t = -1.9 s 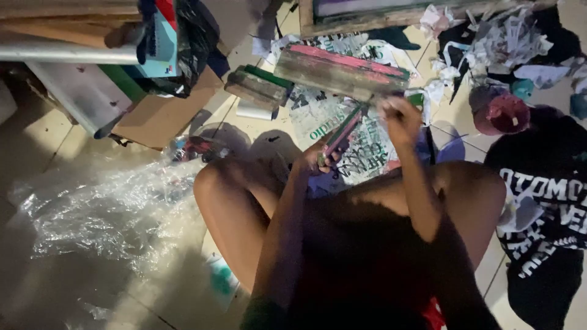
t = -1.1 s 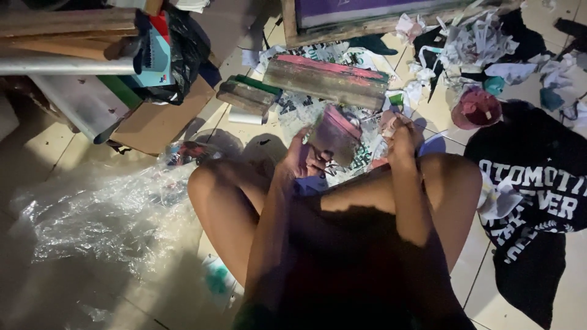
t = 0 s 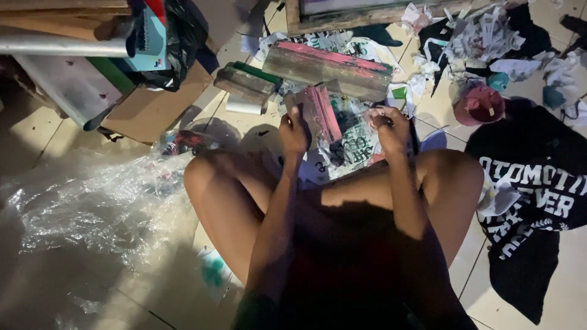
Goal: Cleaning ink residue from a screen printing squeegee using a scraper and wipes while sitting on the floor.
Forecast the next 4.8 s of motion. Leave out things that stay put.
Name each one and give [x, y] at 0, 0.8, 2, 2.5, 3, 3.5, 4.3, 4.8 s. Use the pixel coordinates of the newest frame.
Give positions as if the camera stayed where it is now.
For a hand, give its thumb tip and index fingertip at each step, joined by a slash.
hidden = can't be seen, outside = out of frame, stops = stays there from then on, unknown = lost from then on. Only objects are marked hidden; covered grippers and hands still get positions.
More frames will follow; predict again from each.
small wooden squeegee with pink ink: [314, 114] [309, 106] [322, 131] [320, 129] [317, 126] [323, 130] stops
ink-stained wiping cloth: [379, 118] [333, 153] [360, 128] [378, 120] [393, 115] [345, 139] [335, 158] [338, 118]
left hand: [293, 109]/[296, 113] [294, 105]/[287, 110] [320, 120]/[304, 119] [316, 118]/[300, 121] [312, 113]/[296, 114] [319, 121]/[300, 117] stops
right hand: [374, 109]/[377, 107] [330, 155]/[328, 146] [359, 127]/[361, 121] [375, 112]/[379, 112] [395, 108]/[402, 109] [338, 136]/[340, 130] [336, 158]/[333, 148] [343, 124]/[342, 106]

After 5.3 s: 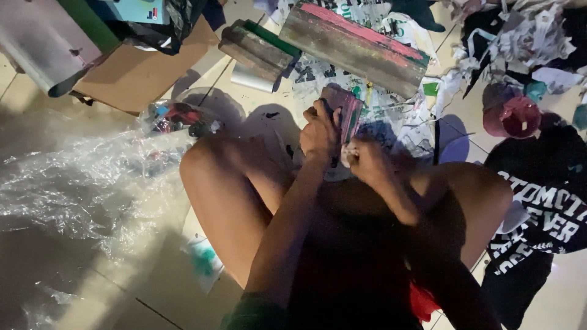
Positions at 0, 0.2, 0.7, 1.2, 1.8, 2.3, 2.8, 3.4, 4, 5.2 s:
ink-stained wiping cloth: [349, 153] [350, 146] [363, 110] [360, 133] [355, 142] [361, 102] [349, 149] [351, 134] [361, 100] [377, 122]
right hand: [347, 157]/[349, 149] [349, 147]/[349, 145] [364, 111]/[364, 109] [360, 129]/[360, 135] [355, 142]/[353, 141] [360, 107]/[365, 98] [343, 150]/[346, 144] [345, 137]/[351, 134] [356, 98]/[365, 97] [377, 120]/[382, 113]

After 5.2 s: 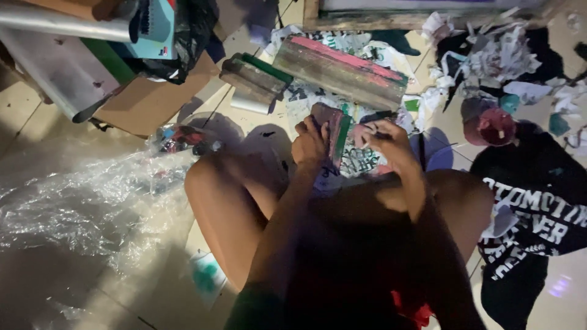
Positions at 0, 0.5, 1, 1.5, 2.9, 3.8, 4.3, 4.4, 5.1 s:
small wooden squeegee with pink ink: [331, 133] [343, 146] [354, 163] stops
left hand: [326, 125]/[308, 123] [328, 130]/[312, 125] [343, 132]/[346, 131] [344, 126]/[345, 130] [362, 137]/[366, 136] [327, 109]/[332, 112] [315, 107]/[317, 108] [316, 110]/[320, 112] [319, 107]/[325, 108]
right hand: [364, 134]/[368, 127] [376, 140]/[377, 120] [370, 148]/[365, 129] [371, 138]/[377, 122] [359, 146]/[366, 147] [392, 150]/[394, 147] [421, 139]/[432, 144] [429, 140]/[437, 141] [425, 138]/[430, 138]

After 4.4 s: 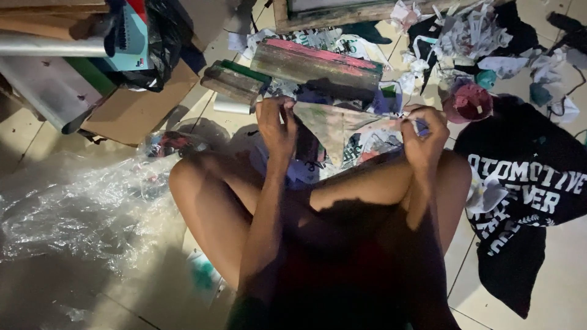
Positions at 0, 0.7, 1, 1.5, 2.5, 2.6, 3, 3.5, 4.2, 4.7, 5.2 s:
ink-stained wiping cloth: [334, 126] [341, 119] [350, 121] [350, 134] [331, 132] [330, 125] [339, 117] [334, 121] [332, 120] [316, 132] [328, 121]
left hand: [287, 101]/[290, 103] [289, 98]/[294, 99] [298, 94]/[309, 98] [334, 126]/[313, 121] [283, 131]/[288, 133] [286, 121]/[288, 119] [311, 109]/[310, 109] [325, 108]/[326, 112] [277, 95]/[280, 96] [261, 94]/[261, 98] [250, 91]/[254, 100]
right hand: [402, 120]/[409, 120] [397, 119]/[402, 117] [409, 120]/[416, 115] [357, 140]/[363, 134] [366, 132]/[368, 128] [368, 131]/[372, 126] [369, 122]/[367, 108] [344, 129]/[348, 109] [377, 114]/[375, 107] [356, 134]/[369, 146] [400, 107]/[388, 123]

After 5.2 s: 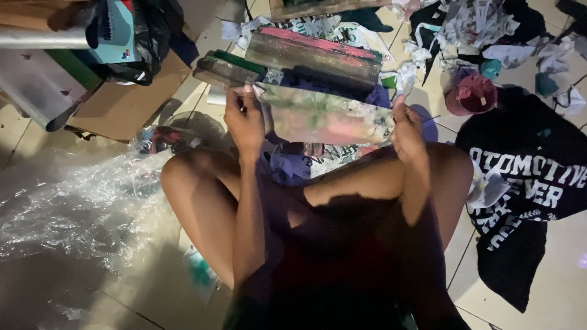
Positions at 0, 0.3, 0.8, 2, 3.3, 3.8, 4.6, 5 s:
ink-stained wiping cloth: [326, 116] [321, 125] [316, 125] [313, 120] [304, 121] [302, 117] [305, 120] [309, 142]
left hand: [244, 86]/[248, 96] [269, 93]/[255, 93] [266, 118]/[261, 113] [273, 128]/[272, 132] [277, 103]/[275, 111] [284, 120]/[283, 133] [287, 131]/[277, 123] [284, 134]/[275, 125]
right hand: [401, 101]/[389, 117] [380, 92]/[364, 110] [361, 115]/[364, 122] [349, 106]/[348, 96] [329, 121]/[330, 126] [328, 120]/[331, 124] [325, 136]/[326, 127] [332, 141]/[331, 137]

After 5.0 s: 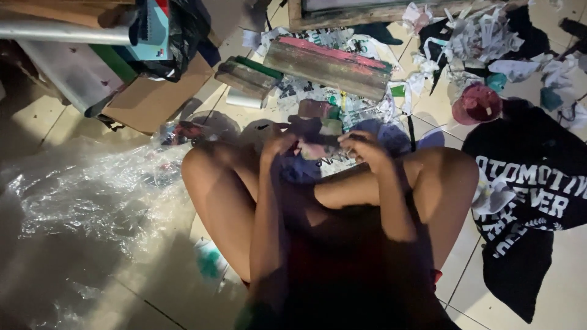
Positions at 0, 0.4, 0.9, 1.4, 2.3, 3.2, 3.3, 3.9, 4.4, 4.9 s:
ink-stained wiping cloth: [318, 145] [320, 128] [315, 126] [319, 123] [325, 126] [331, 126] [330, 126] [337, 146] [333, 142] [330, 139]
left hand: [295, 136]/[287, 128] [271, 118]/[275, 121] [292, 124]/[290, 137] [289, 129]/[293, 126] [301, 127]/[299, 120] [316, 118]/[313, 114] [318, 116]/[317, 114] [340, 134]/[340, 133] [334, 139]/[331, 134] [327, 131]/[319, 121]
right hand: [341, 142]/[340, 139] [351, 133]/[353, 122] [336, 131]/[340, 130] [339, 125]/[341, 124] [340, 122]/[344, 116] [352, 116]/[353, 119] [357, 111]/[354, 120] [347, 115]/[344, 123] [361, 113]/[358, 118] [320, 145]/[325, 117]

